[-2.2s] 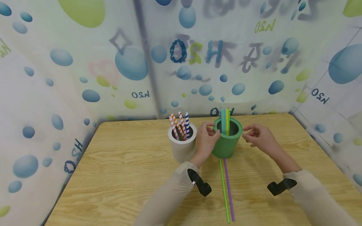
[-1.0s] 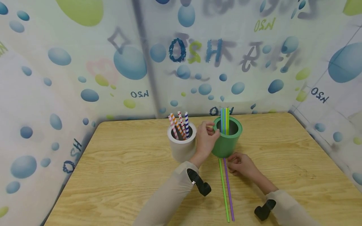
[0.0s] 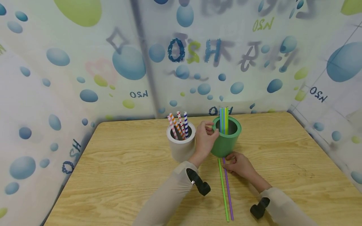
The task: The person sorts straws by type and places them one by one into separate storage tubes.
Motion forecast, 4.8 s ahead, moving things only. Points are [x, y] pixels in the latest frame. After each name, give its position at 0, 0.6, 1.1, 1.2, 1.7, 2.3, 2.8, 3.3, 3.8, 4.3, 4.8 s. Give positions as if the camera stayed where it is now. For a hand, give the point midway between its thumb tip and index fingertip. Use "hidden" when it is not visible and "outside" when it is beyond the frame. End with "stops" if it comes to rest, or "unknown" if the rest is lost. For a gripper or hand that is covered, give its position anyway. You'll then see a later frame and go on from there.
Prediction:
purple plastic straw: [228, 188] [231, 188] [230, 188] [230, 188] [232, 188] [234, 187] [236, 186] [236, 181] [240, 171] [243, 165] [240, 155]
right hand: [222, 163] [223, 163] [223, 163] [224, 163] [224, 164] [223, 163] [226, 160] [230, 154] [236, 144] [239, 139] [234, 129]

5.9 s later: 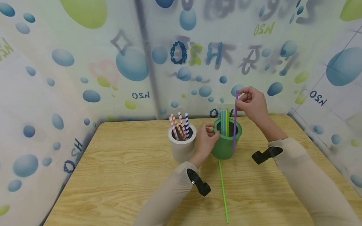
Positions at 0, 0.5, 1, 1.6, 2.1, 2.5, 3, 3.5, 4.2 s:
purple plastic straw: [235, 121] [237, 109] [235, 112] [233, 122] [231, 125] stops
right hand: [235, 97] [237, 84] [236, 89] [232, 104] [231, 111] [229, 115] [228, 116] [233, 117] [237, 131]

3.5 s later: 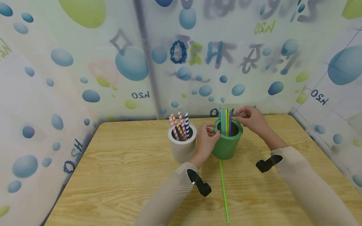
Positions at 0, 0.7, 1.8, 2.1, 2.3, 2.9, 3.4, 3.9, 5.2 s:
right hand: [234, 117] [237, 131] [229, 162] [223, 167] [220, 167] stops

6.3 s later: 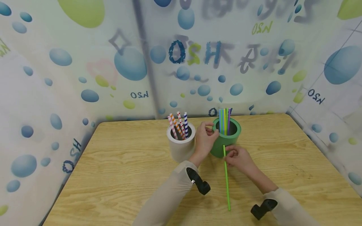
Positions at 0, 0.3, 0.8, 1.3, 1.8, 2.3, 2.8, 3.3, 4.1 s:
green plastic straw: [227, 178] [229, 173] [235, 166] [237, 142] [237, 123] [238, 106] [236, 111] [234, 121] [231, 123]
right hand: [222, 154] [226, 150] [233, 142] [237, 120] [237, 102] [238, 85] [238, 91] [235, 107] [229, 117]

